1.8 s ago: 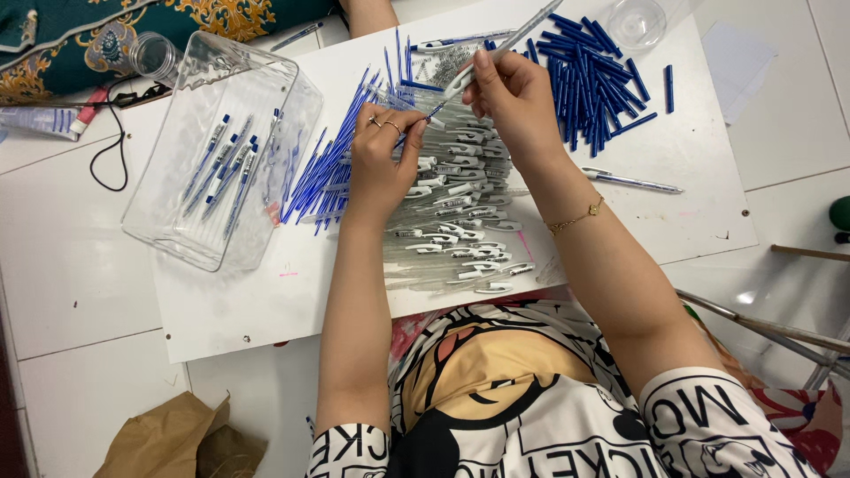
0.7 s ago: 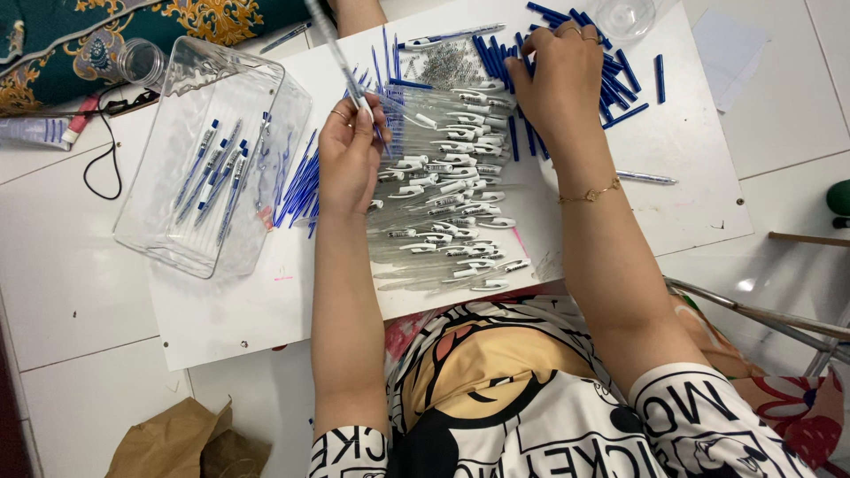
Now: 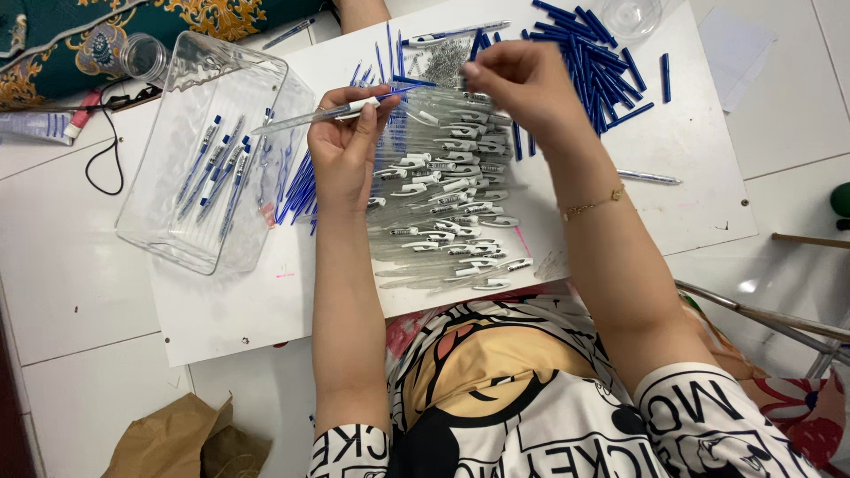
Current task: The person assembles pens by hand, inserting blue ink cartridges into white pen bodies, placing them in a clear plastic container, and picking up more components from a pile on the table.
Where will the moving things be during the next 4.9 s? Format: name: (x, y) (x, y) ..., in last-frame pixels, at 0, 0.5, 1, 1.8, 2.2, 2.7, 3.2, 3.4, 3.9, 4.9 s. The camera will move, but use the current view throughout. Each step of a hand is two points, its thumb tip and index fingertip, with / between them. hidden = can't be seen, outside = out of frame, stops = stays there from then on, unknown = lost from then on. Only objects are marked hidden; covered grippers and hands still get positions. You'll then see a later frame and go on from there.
clear pen barrel with white clip: (316, 117) (322, 120) (324, 119) (336, 119) (340, 121) (335, 116) (345, 118) (350, 118) (349, 120) hidden
thin blue ink cartridge: (356, 106) (374, 104) (376, 105) (367, 114) (360, 120) (343, 116) (347, 118) (345, 118) (343, 120) hidden
dark blue plastic tube: hidden (455, 82) (457, 82) (438, 98) (430, 116) (413, 110) (417, 116) (419, 121) (419, 124) hidden
left hand: (373, 107)/(366, 97) (377, 109)/(370, 101) (379, 110)/(371, 101) (396, 111)/(392, 103) (401, 115)/(394, 116) (381, 110)/(383, 108) (395, 120)/(397, 116) (406, 124)/(404, 119) (409, 127)/(406, 122) (261, 99)/(264, 77)
right hand: (459, 69)/(463, 80) (441, 84)/(439, 82) (439, 81)/(440, 84) (421, 108)/(420, 97) (409, 127)/(408, 110) (429, 95)/(403, 90) (427, 104)/(409, 109) (421, 110)/(407, 107) (419, 112)/(406, 109) (468, 55)/(422, 108)

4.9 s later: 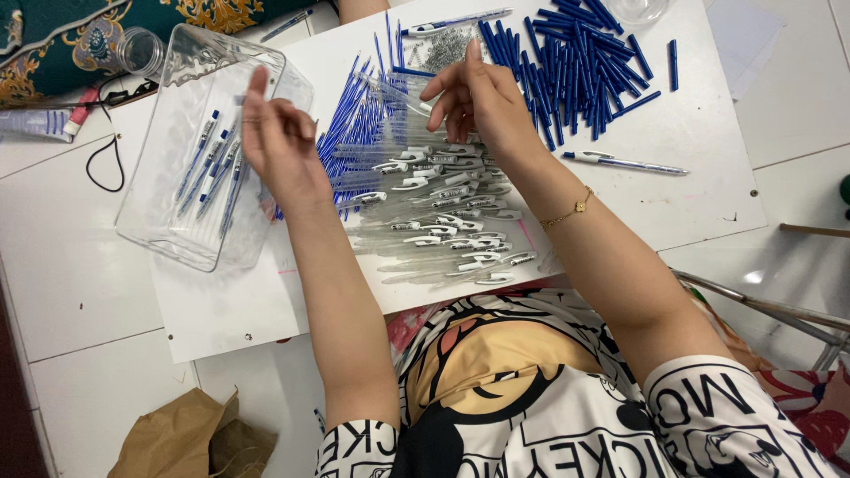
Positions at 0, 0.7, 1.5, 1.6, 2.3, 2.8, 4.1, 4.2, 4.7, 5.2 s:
thin blue ink cartridge: hidden hidden hidden (367, 98) (407, 112) (408, 111) (351, 96) (350, 100) (368, 91) (375, 92)
dark blue plastic tube: hidden hidden hidden hidden hidden hidden hidden (492, 41) (468, 69) (458, 84)
left hand: (257, 92)/(261, 69) (343, 131)/(347, 125) (331, 102)/(335, 99) (363, 99)/(365, 95) (412, 110)/(415, 105) (413, 110)/(415, 105) (347, 91)/(362, 85) (337, 91)/(352, 86) (346, 94)/(356, 89) (358, 92)/(371, 88)
right hand: (469, 43)/(422, 99) (472, 64)/(470, 62) (462, 62)/(474, 66) (454, 53)/(470, 60) (443, 70)/(452, 64) (444, 68)/(455, 63) (516, 46)/(528, 48) (496, 41)/(507, 38) (441, 83)/(441, 65) (431, 101)/(430, 81)

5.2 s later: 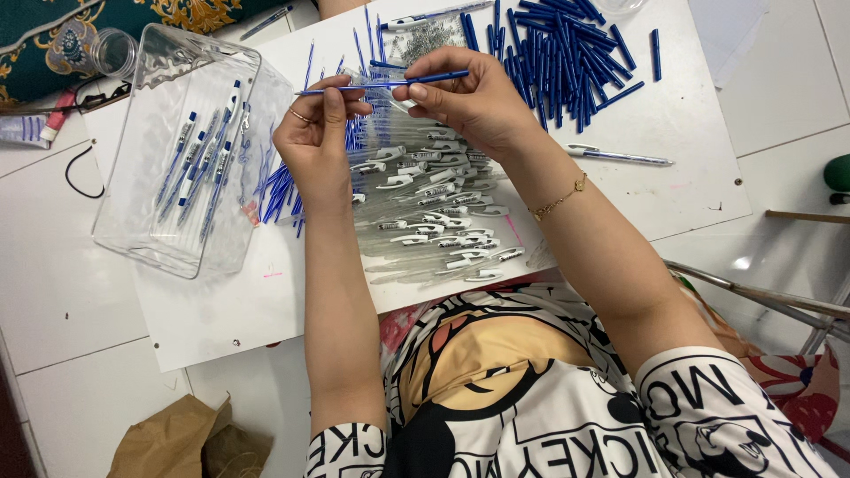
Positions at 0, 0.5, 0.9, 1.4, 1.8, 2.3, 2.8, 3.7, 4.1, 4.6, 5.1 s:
thin blue ink cartridge: (353, 88) (364, 96) (387, 50) (394, 42) (399, 49) (399, 68) (401, 77) (410, 92) hidden hidden hidden
dark blue plastic tube: (438, 77) (425, 90) (430, 55) (435, 50) (439, 53) (470, 61) (463, 68) (462, 76) (442, 96) hidden hidden
clear pen barrel with white clip: hidden hidden (356, 161) (350, 162) (322, 117) (292, 112) (299, 113) (323, 119) (360, 122) (362, 126) (361, 131)
left hand: (336, 88)/(349, 84) (365, 94)/(379, 93) (374, 127)/(366, 113) (391, 168)/(379, 141) (364, 120)/(360, 112) (324, 96)/(321, 86) (336, 100)/(333, 91) (352, 113)/(356, 102) (395, 119)/(391, 100) (404, 120)/(393, 95) (411, 122)/(402, 97)
right hand: (411, 95)/(409, 75) (402, 83)/(395, 98) (433, 54)/(422, 66) (438, 45)/(430, 58) (441, 46)/(440, 63) (439, 54)/(442, 77) (431, 63)/(435, 86) (428, 75)/(437, 91) (413, 96)/(425, 115) (410, 87)/(404, 96) (411, 105)/(387, 78)

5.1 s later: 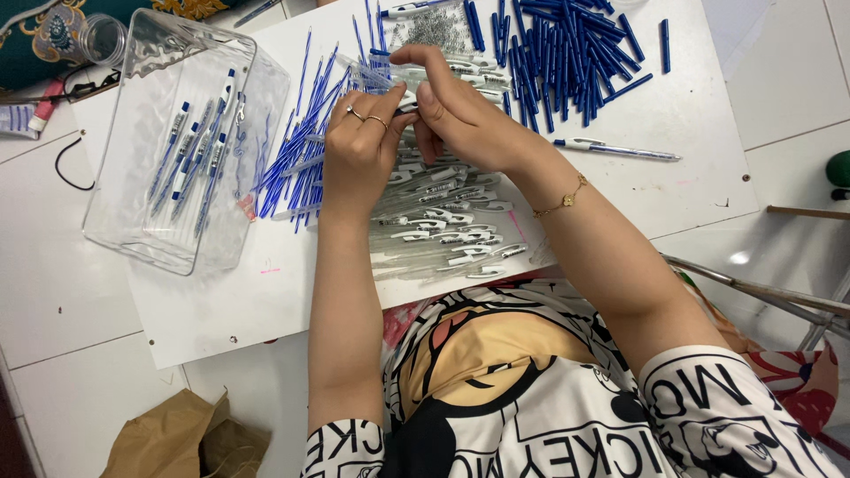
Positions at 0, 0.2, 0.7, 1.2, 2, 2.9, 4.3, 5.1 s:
clear pen barrel with white clip: (361, 121) (361, 120) (365, 118) (365, 121) (371, 118) (365, 115) (215, 151) (219, 145)
left hand: (413, 112)/(403, 86) (413, 112)/(401, 86) (411, 112)/(401, 86) (411, 115)/(405, 90) (417, 113)/(402, 86) (403, 106)/(344, 57) (294, 109)/(287, 90) (324, 121)/(329, 113)
right hand: (415, 94)/(388, 66) (412, 96)/(389, 67) (434, 86)/(393, 59) (427, 101)/(387, 61) (445, 77)/(404, 37) (417, 77)/(419, 79) (430, 75)/(432, 83) (442, 54)/(447, 52)

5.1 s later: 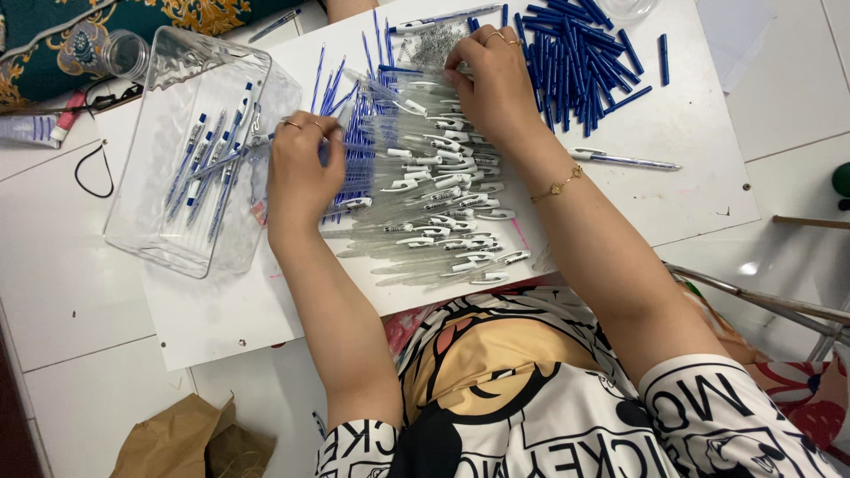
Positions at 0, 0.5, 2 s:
thin blue ink cartridge: hidden (314, 114) (390, 117)
left hand: (334, 134)/(339, 126) (318, 122)/(304, 115) (389, 114)/(385, 109)
right hand: (447, 71)/(452, 68) (435, 73)/(452, 66) (421, 75)/(435, 80)

